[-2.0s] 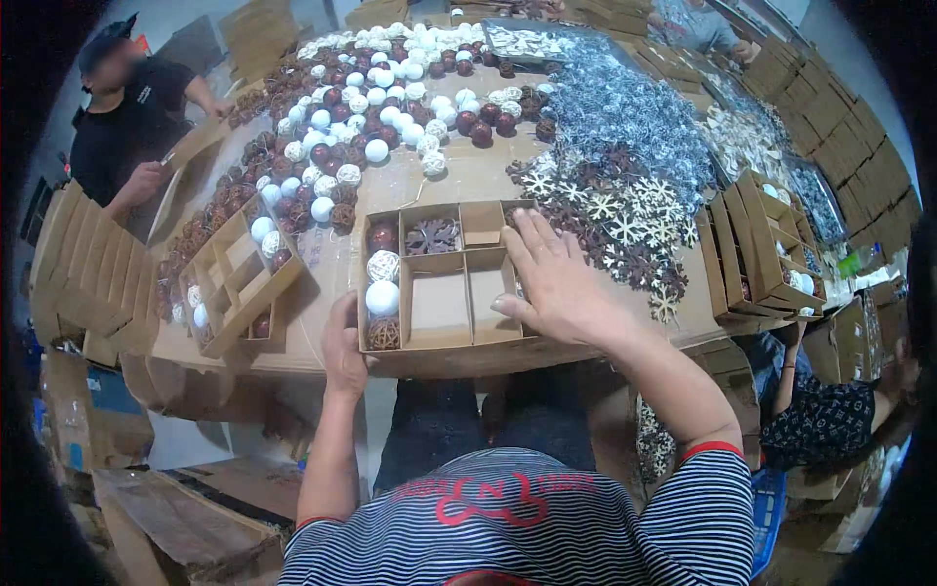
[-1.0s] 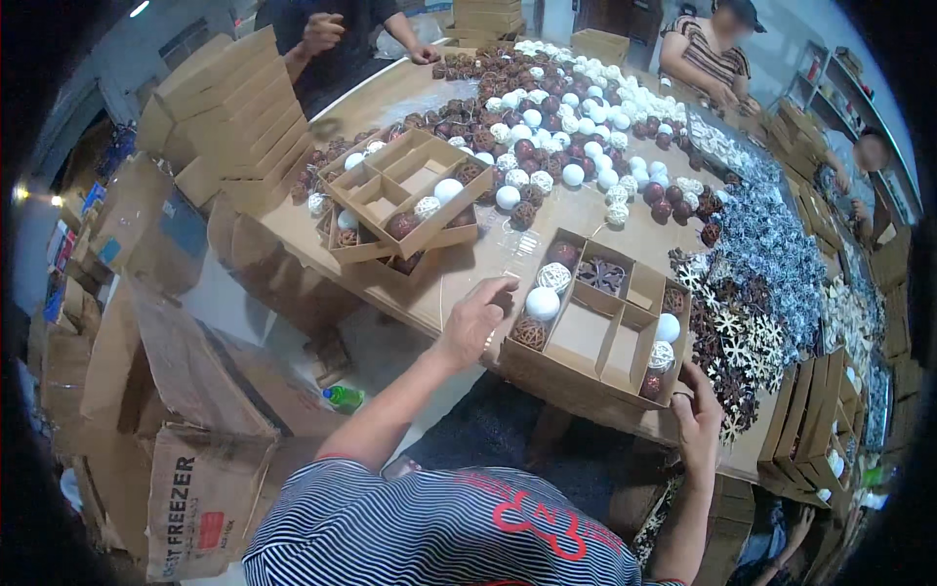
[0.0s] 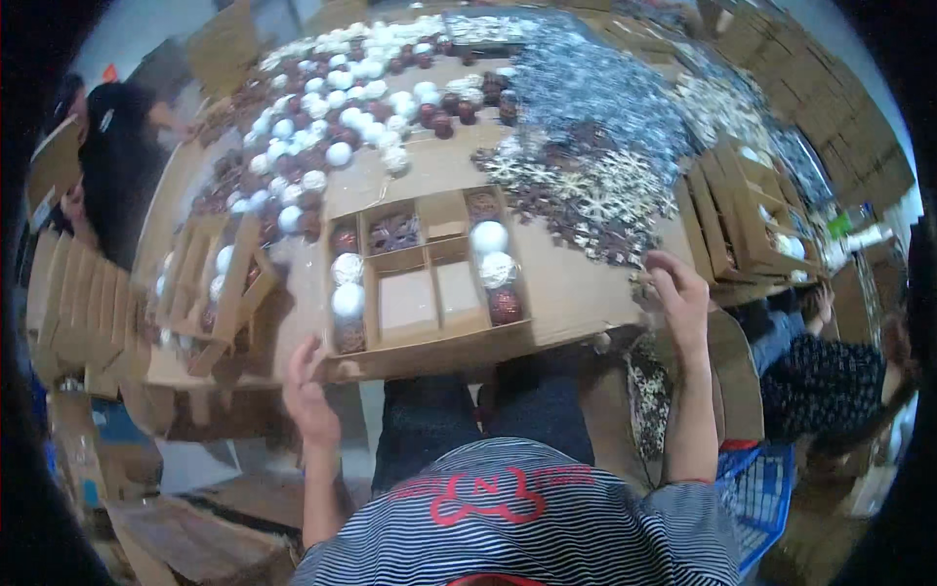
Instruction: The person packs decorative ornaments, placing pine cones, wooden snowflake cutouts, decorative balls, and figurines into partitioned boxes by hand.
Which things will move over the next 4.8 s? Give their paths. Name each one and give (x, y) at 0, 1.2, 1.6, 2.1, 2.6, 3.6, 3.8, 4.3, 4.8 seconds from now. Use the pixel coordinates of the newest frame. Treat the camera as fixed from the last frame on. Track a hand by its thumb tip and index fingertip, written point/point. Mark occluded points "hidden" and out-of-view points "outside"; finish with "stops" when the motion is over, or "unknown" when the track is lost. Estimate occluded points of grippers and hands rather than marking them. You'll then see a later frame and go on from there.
left hand: (308, 381)/(308, 339) (336, 406)/(318, 349) (285, 340)/(285, 315) (306, 350)/(301, 326) (324, 365)/(305, 343) (318, 361)/(312, 345) (319, 362)/(313, 346) (328, 358)/(316, 341) (338, 355)/(320, 337)
right hand: (659, 270)/(652, 257) (651, 224)/(645, 218) (635, 137)/(631, 134) (567, 108)/(553, 94) (571, 93)/(573, 94) (579, 41)/(579, 48) (587, 5)/(587, 12) (588, 34)/(592, 40) (610, 26)/(605, 21)

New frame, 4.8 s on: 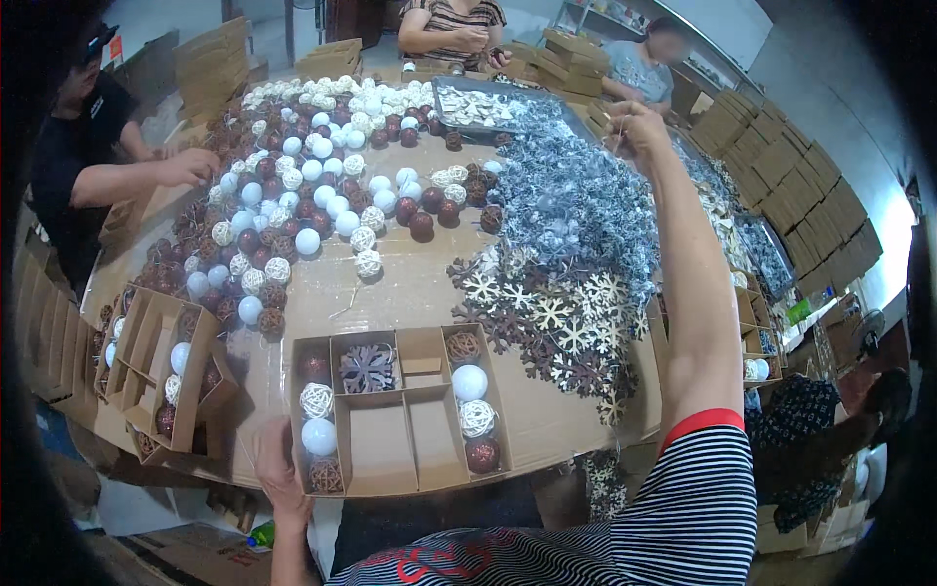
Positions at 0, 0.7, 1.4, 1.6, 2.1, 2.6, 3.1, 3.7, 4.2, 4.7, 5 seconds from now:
bunch of frosted pine cones: (611, 148) (607, 209) (541, 231) (524, 235) (463, 206) (360, 166) (400, 208) (404, 219) (417, 234) (437, 210) (442, 206)
left hand: (308, 446)/(286, 422) (287, 432)/(280, 413) (557, 241)/(541, 205) (526, 216)/(528, 212) (494, 159)/(467, 158) (384, 98)/(374, 106) (418, 146)/(406, 151) (418, 167)/(408, 168) (432, 168)/(421, 179) (450, 152)/(448, 159) (452, 145)/(453, 148)
right hand: (613, 118)/(608, 112) (603, 206)/(597, 190) (558, 211)/(532, 164) (541, 205)/(514, 153) (493, 94)/(476, 63) (368, 88)/(367, 47) (552, 196)/(571, 190) (607, 131)/(603, 136) (609, 134)/(609, 140) (563, 149)/(568, 152) (484, 168)/(488, 174)

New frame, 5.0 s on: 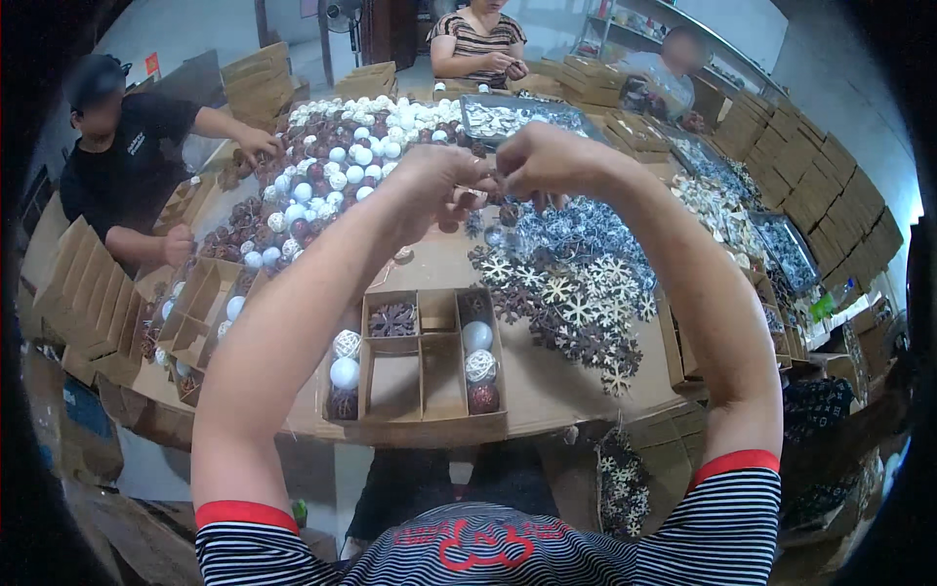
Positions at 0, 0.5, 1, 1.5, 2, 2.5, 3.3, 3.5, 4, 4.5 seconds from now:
bunch of frosted pine cones: (476, 224) (437, 234) (426, 245) (420, 260) (447, 271) (431, 266) (435, 270) (439, 269) (435, 253) (463, 252)
left hand: (483, 171)/(484, 173) (460, 195)/(454, 182) (436, 203)/(429, 201) (425, 221)/(418, 221) (456, 233)/(449, 236) (441, 230)/(433, 233) (440, 236)/(434, 237) (445, 233)/(438, 234) (440, 208)/(435, 213) (464, 208)/(466, 208)
right hand: (510, 191)/(515, 196) (457, 186)/(461, 184) (583, 190)/(586, 195) (588, 219)/(584, 215) (575, 193)/(554, 179) (578, 162)/(581, 162) (590, 167)/(581, 144) (601, 162)/(596, 142) (577, 172)/(562, 149) (474, 221)/(455, 186)

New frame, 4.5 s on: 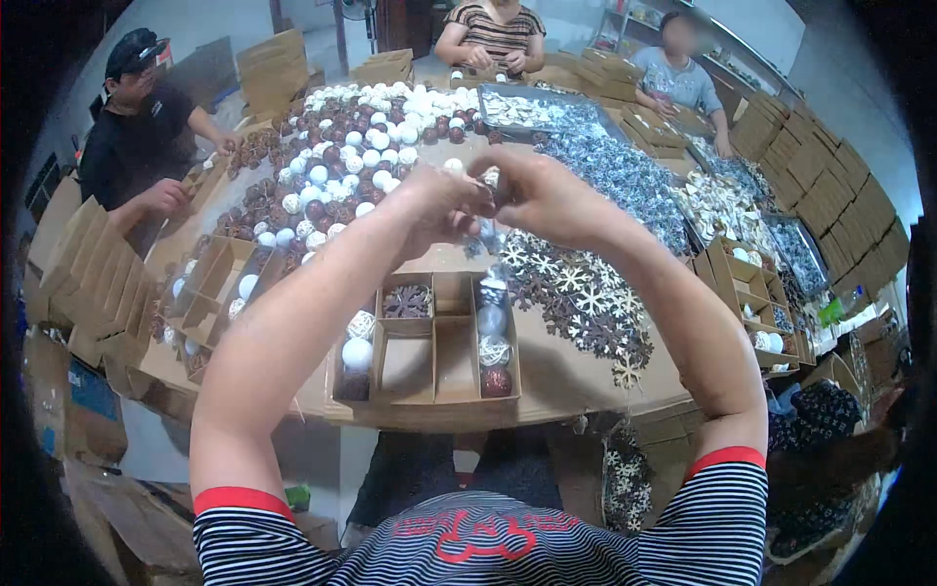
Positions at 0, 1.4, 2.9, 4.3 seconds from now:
bunch of frosted pine cones: (483, 242) (472, 247) (475, 261) (510, 234)
left hand: (486, 199)/(487, 199) (482, 207)/(475, 201) (493, 259)/(500, 249) (479, 214)/(491, 176)
right hand: (496, 211)/(478, 176) (484, 213)/(467, 174) (472, 209)/(482, 208) (485, 204)/(494, 213)

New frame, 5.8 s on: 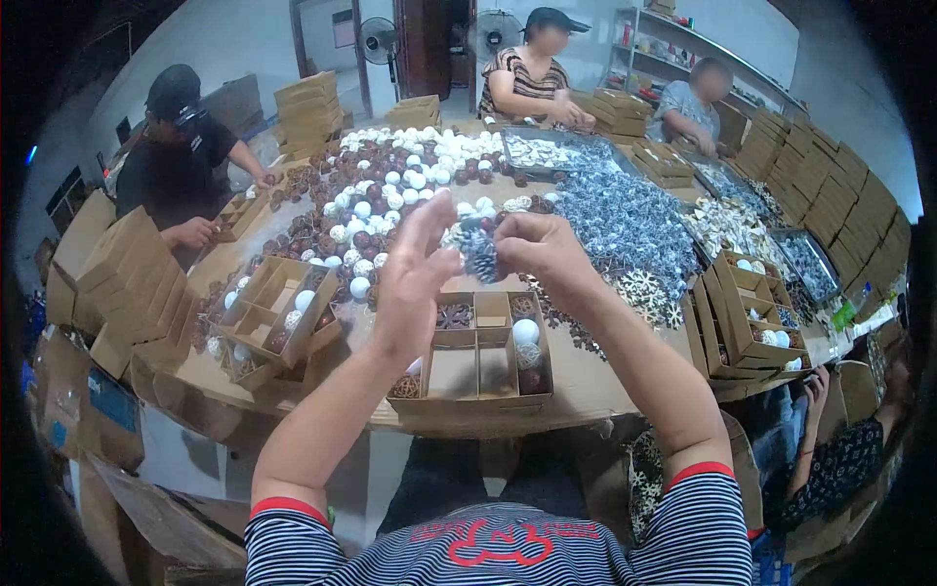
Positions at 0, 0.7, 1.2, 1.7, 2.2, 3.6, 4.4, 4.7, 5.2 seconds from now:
bunch of frosted pine cones: (479, 251) (492, 253) (496, 294) (497, 299) (501, 310) (498, 312) (504, 301) (501, 302) (498, 310)
left hand: (456, 246)/(446, 198) (487, 277)/(508, 226) (507, 322)/(505, 269) (490, 324)/(501, 275) (487, 318)/(499, 281) (495, 348)/(490, 308) (512, 361)/(516, 323) (508, 362)/(516, 326) (496, 358)/(503, 321)
right hand: (498, 246)/(497, 254) (489, 259)/(482, 256) (515, 298)/(496, 285) (512, 305)/(495, 291) (501, 302)/(487, 301) (496, 279)/(490, 250) (513, 297)/(500, 284) (512, 300)/(505, 290) (499, 299)/(491, 288)

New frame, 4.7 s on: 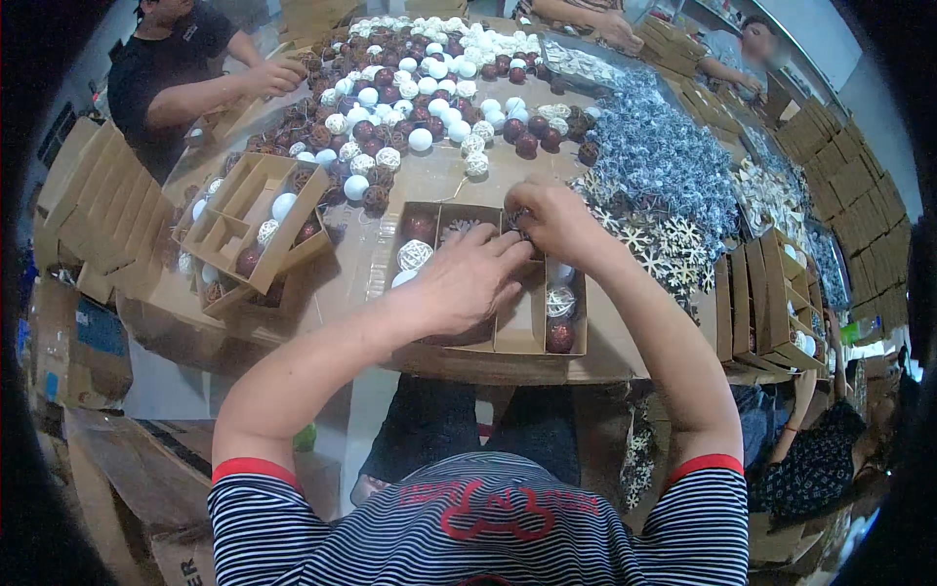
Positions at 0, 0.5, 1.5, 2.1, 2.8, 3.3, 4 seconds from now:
left hand: (511, 288)/(525, 250) (498, 282)/(512, 242) (533, 260)/(516, 200) (562, 222)/(540, 198) (559, 190)/(544, 178) (305, 193)/(355, 173) (375, 372)/(383, 359)
right hand: (524, 220)/(518, 208) (510, 217)/(503, 203) (608, 312)/(597, 306) (607, 341)/(595, 337) (597, 342)/(588, 340) (592, 340)/(584, 338) (614, 297)/(606, 293)

